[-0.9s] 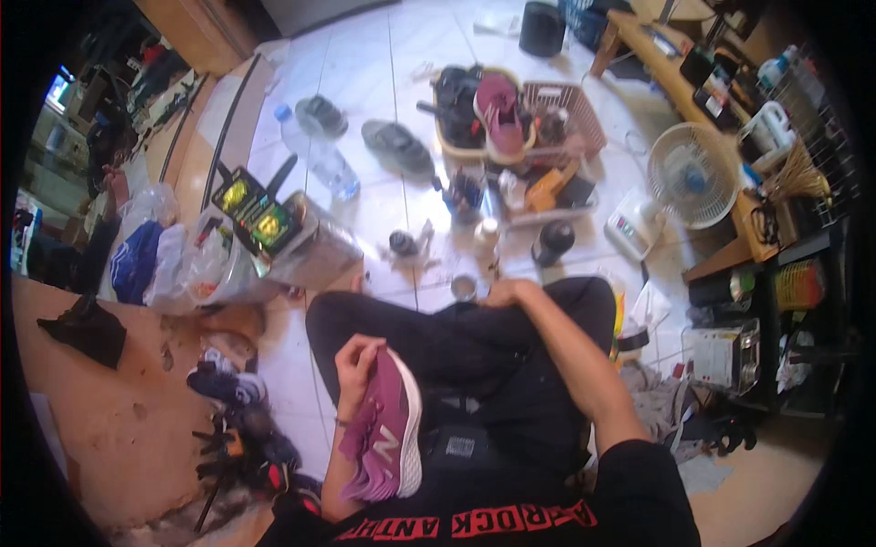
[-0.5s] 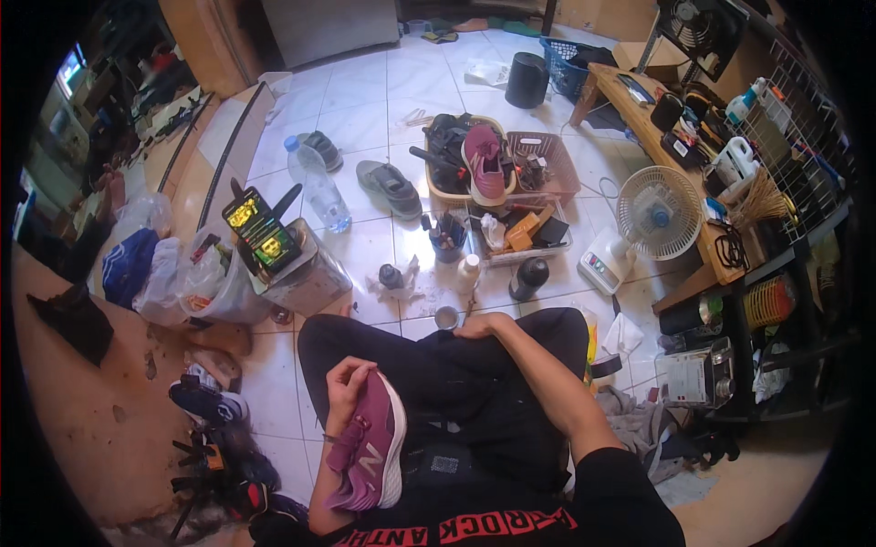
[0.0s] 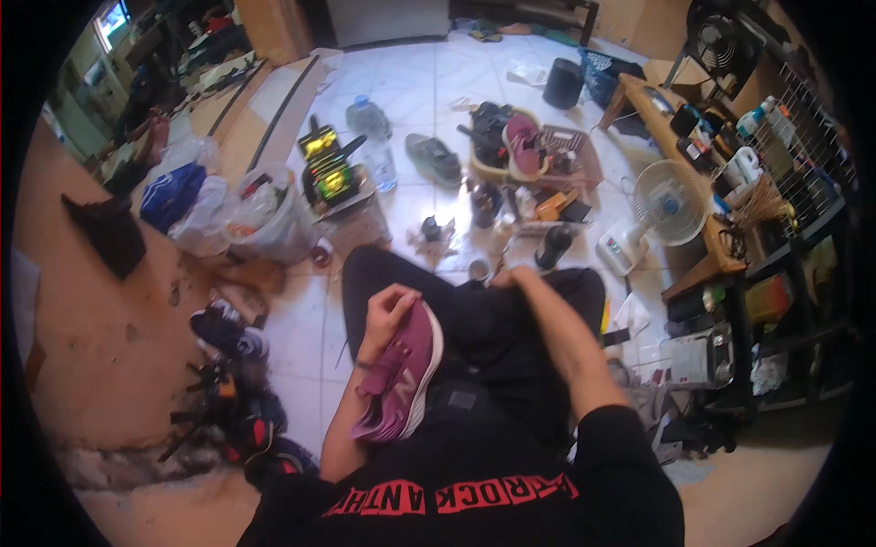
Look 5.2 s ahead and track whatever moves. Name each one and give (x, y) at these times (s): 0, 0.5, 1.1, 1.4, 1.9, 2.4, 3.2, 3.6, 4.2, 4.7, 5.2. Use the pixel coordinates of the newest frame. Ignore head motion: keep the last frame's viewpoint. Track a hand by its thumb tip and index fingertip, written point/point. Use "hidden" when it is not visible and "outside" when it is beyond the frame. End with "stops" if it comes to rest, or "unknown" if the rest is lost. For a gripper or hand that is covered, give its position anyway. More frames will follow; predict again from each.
magenta New Balance sneaker: (402, 373) (437, 393) (418, 381) stops
thin blue paintbrush: (341, 353) (341, 353) (347, 352) (316, 317) hidden hidden (484, 252) (507, 238) (520, 235) (515, 241) (513, 242)
left hand: (411, 296)/(416, 297) (408, 323)/(408, 319) (362, 312)/(357, 312) (324, 304)/(325, 308) (366, 245)/(366, 264) (514, 219)/(509, 229) (504, 209)/(504, 216) (493, 206)/(489, 210) (497, 223)/(485, 221) (501, 237)/(494, 234) (503, 238)/(497, 234)
right hand: (485, 292)/(497, 293) (510, 299)/(518, 299) (508, 288)/(510, 289) (492, 280)/(491, 281) (455, 298)/(449, 299) (490, 268)/(488, 245) (494, 262)/(486, 262) (520, 251)/(520, 244) (537, 244)/(527, 235) (533, 238)/(516, 239) (533, 238)/(517, 241)

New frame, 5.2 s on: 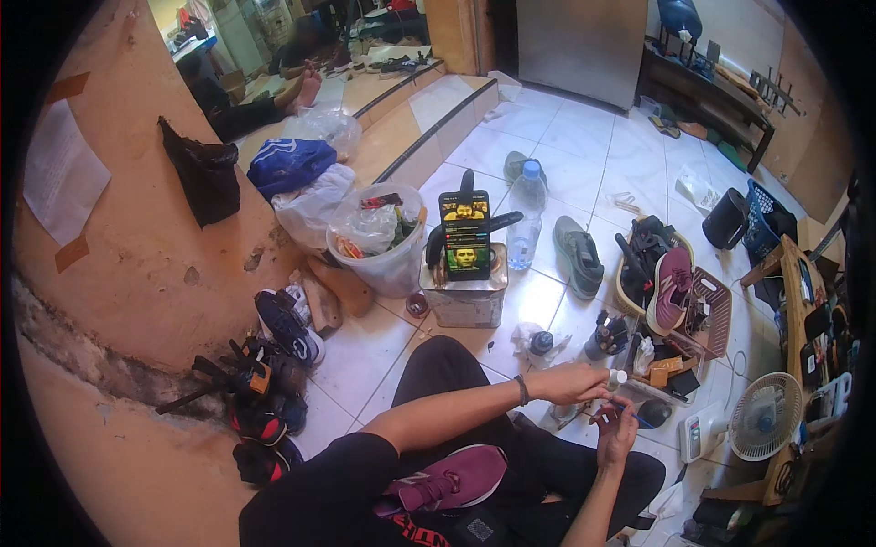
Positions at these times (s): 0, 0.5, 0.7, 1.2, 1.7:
thin blue paintbrush: (612, 402) (612, 402) (613, 401) (614, 398) (632, 416)
left hand: (604, 395)/(602, 384) (604, 394)/(601, 383) (604, 395)/(600, 385) (606, 390)/(597, 380) (599, 408)/(595, 401)

